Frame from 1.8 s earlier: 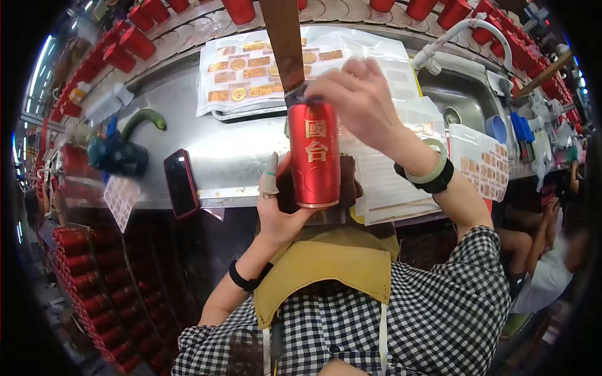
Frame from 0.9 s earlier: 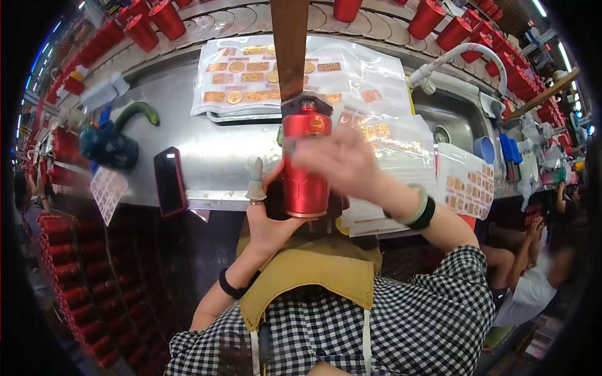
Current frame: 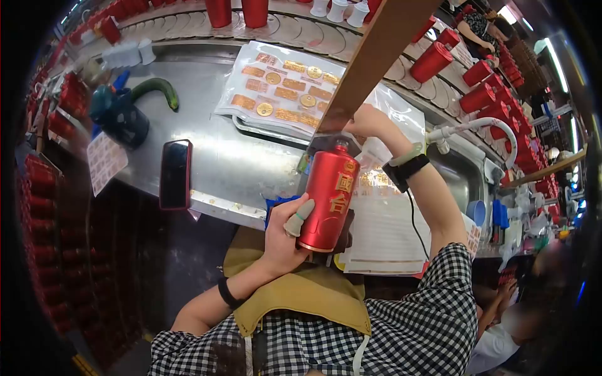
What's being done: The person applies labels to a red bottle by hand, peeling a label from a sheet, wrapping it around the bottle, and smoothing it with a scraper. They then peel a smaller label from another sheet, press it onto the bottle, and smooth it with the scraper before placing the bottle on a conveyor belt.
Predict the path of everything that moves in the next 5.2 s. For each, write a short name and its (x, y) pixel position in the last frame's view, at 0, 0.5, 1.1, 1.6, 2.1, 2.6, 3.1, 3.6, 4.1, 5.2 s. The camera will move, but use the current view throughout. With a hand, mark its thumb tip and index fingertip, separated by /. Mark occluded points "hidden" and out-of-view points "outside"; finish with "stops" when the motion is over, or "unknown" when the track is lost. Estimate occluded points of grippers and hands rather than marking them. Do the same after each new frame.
red bottle with gold characters: (328, 198) (327, 199) (329, 199) (328, 198) (327, 198) (325, 198) (330, 200) (352, 228) (352, 228) (365, 203)
dark flat scraper: hidden hidden hidden hidden (396, 115) (464, 163) (468, 166) (452, 208) (406, 250) (394, 234)
gold label strip with round emblem: hidden hidden hidden hidden (365, 100) (447, 160) (445, 168) (410, 197) (361, 244) (356, 225)
left hand: (316, 236)/(312, 201) (316, 237)/(310, 202) (318, 236)/(314, 202) (318, 236)/(312, 201) (317, 237)/(314, 202) (318, 235)/(307, 199) (325, 246)/(308, 197) (398, 199)/(400, 159) (348, 230)/(361, 219) (331, 239)/(358, 190)
right hand: (346, 128)/(350, 120) (347, 130)/(345, 121) (337, 118)/(346, 111) (322, 99)/(319, 95) (377, 94)/(374, 97) (458, 165)/(464, 166) (453, 168)/(457, 169) (432, 201)/(427, 186) (386, 243)/(381, 230) (375, 230)/(372, 226)

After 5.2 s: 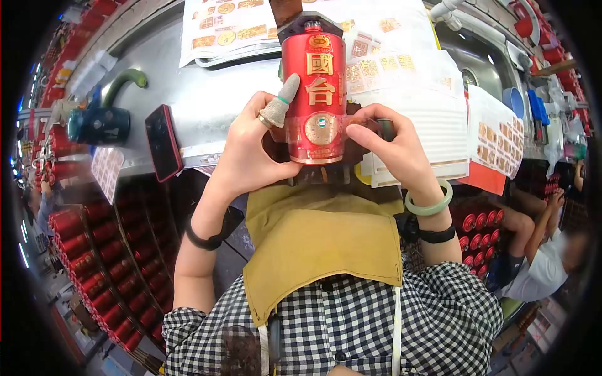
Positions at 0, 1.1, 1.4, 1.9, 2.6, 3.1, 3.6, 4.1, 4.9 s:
dark flat scraper: (384, 132) (382, 130) (380, 130) (382, 129) (382, 130) (383, 130) (383, 129) (385, 129) (323, 128)
left hand: (294, 156)/(300, 82) (296, 126)/(284, 90) (296, 125)/(285, 93) (297, 123)/(286, 94) (295, 124)/(288, 94) (297, 123)/(289, 93) (298, 124)/(288, 93) (297, 123)/(289, 93) (293, 125)/(283, 100)
right hand: (351, 131)/(350, 127) (355, 126)/(350, 127) (356, 125)/(349, 125) (357, 123)/(352, 126) (357, 125)/(352, 125) (355, 122)/(354, 130) (357, 122)/(354, 129) (356, 125)/(355, 122) (351, 123)/(327, 113)

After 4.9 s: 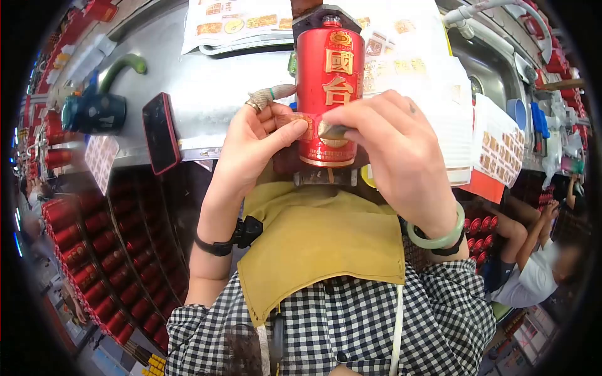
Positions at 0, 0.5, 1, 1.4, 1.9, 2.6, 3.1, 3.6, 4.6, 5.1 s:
dark flat scraper: (337, 132) (353, 138) (389, 126) (390, 125) (389, 123) (387, 123) (387, 123) (386, 124) (395, 133) (380, 139)
left hand: (302, 124)/(290, 95) (303, 121)/(294, 97) (305, 123)/(293, 89) (300, 116)/(295, 85) (308, 121)/(298, 87) (310, 120)/(297, 89) (303, 122)/(294, 90) (340, 174)/(313, 118) (332, 162)/(295, 100) (336, 167)/(294, 101)
right hand: (365, 128)/(343, 116) (323, 163)/(365, 80) (356, 129)/(365, 90) (353, 130)/(364, 90) (352, 127)/(363, 86) (345, 123)/(362, 82) (343, 129)/(361, 89) (342, 129)/(361, 87) (364, 133)/(365, 115) (339, 145)/(357, 115)

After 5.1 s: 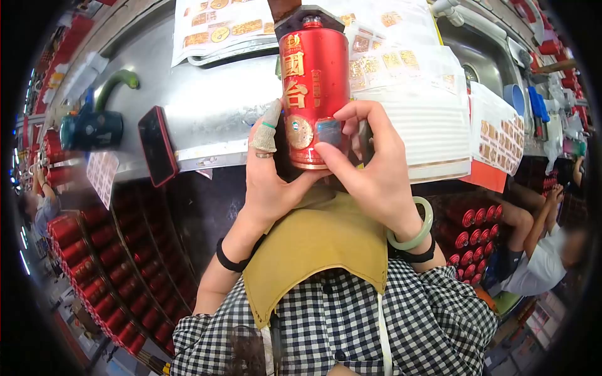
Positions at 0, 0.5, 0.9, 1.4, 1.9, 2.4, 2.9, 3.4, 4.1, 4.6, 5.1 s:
dark flat scraper: (365, 139) (373, 140) (371, 137) (378, 137) (377, 135) (378, 134) (378, 135) (377, 134) (376, 122) (371, 127) (370, 126)
gold label strip with round emblem: (309, 133) (314, 132) (314, 131) (318, 132) stops
left hand: (326, 169)/(278, 106) (331, 163)/(280, 97) (324, 165)/(278, 98) (322, 168)/(277, 93) (305, 125)/(281, 81) (306, 128)/(281, 83) (317, 125)/(284, 81) (315, 124)/(283, 81) (305, 117)/(286, 79) (316, 126)/(289, 78) (319, 129)/(287, 80)
right hand: (324, 148)/(340, 117) (349, 134)/(350, 114) (341, 132)/(346, 118) (351, 131)/(351, 116) (348, 126)/(348, 114) (350, 130)/(347, 120) (351, 130)/(348, 119) (349, 126)/(349, 114) (352, 119)/(351, 110) (334, 134)/(349, 109) (336, 128)/(347, 109)

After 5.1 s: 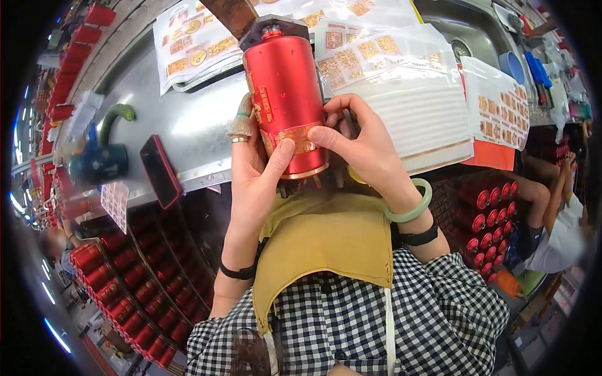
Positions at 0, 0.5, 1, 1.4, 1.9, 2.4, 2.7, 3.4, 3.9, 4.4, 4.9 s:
dark flat scraper: (347, 125) (350, 123) (350, 122) (349, 122) (349, 123) (343, 131) (349, 129) (343, 101) (344, 104) (262, 179) (304, 97)
left hand: (290, 138)/(256, 95) (258, 131)/(253, 100) (275, 133)/(254, 96) (247, 131)/(256, 98) (277, 135)/(255, 98) (277, 133)/(257, 94) (278, 158)/(238, 105) (303, 163)/(270, 133) (296, 166)/(274, 139) (314, 159)/(250, 115) (313, 167)/(247, 117)
right hand: (309, 134)/(324, 111) (308, 135)/(323, 112) (310, 133)/(324, 112) (310, 134)/(323, 114) (312, 133)/(324, 111) (341, 124)/(344, 108) (351, 119)/(349, 96) (351, 107)/(353, 62) (356, 112)/(349, 83) (294, 179)/(274, 168) (328, 102)/(307, 92)

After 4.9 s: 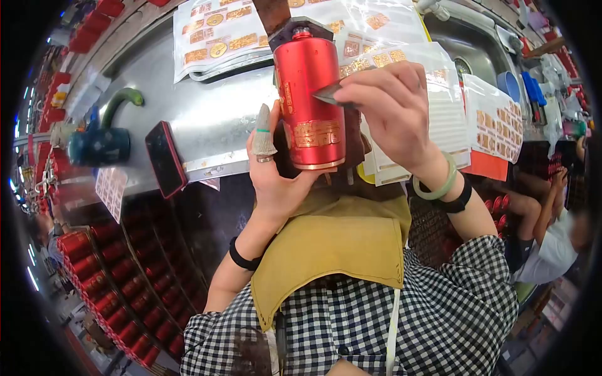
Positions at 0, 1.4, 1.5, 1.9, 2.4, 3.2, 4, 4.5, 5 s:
dark flat scraper: (337, 92) (362, 136) (364, 136) (363, 138) (377, 140) (374, 133) (374, 133) (382, 130) (377, 137)
left hand: (329, 162)/(274, 107) (304, 145)/(276, 99) (303, 144)/(275, 99) (303, 144)/(276, 98) (334, 166)/(281, 98) (316, 149)/(279, 104) (286, 134)/(277, 103) (335, 172)/(294, 109) (323, 153)/(276, 97)
right hand: (356, 100)/(342, 87) (323, 157)/(345, 98) (323, 158)/(344, 99) (322, 158)/(342, 95) (346, 129)/(350, 97) (339, 134)/(349, 99) (339, 136)/(344, 103) (350, 129)/(351, 99) (343, 137)/(348, 104)

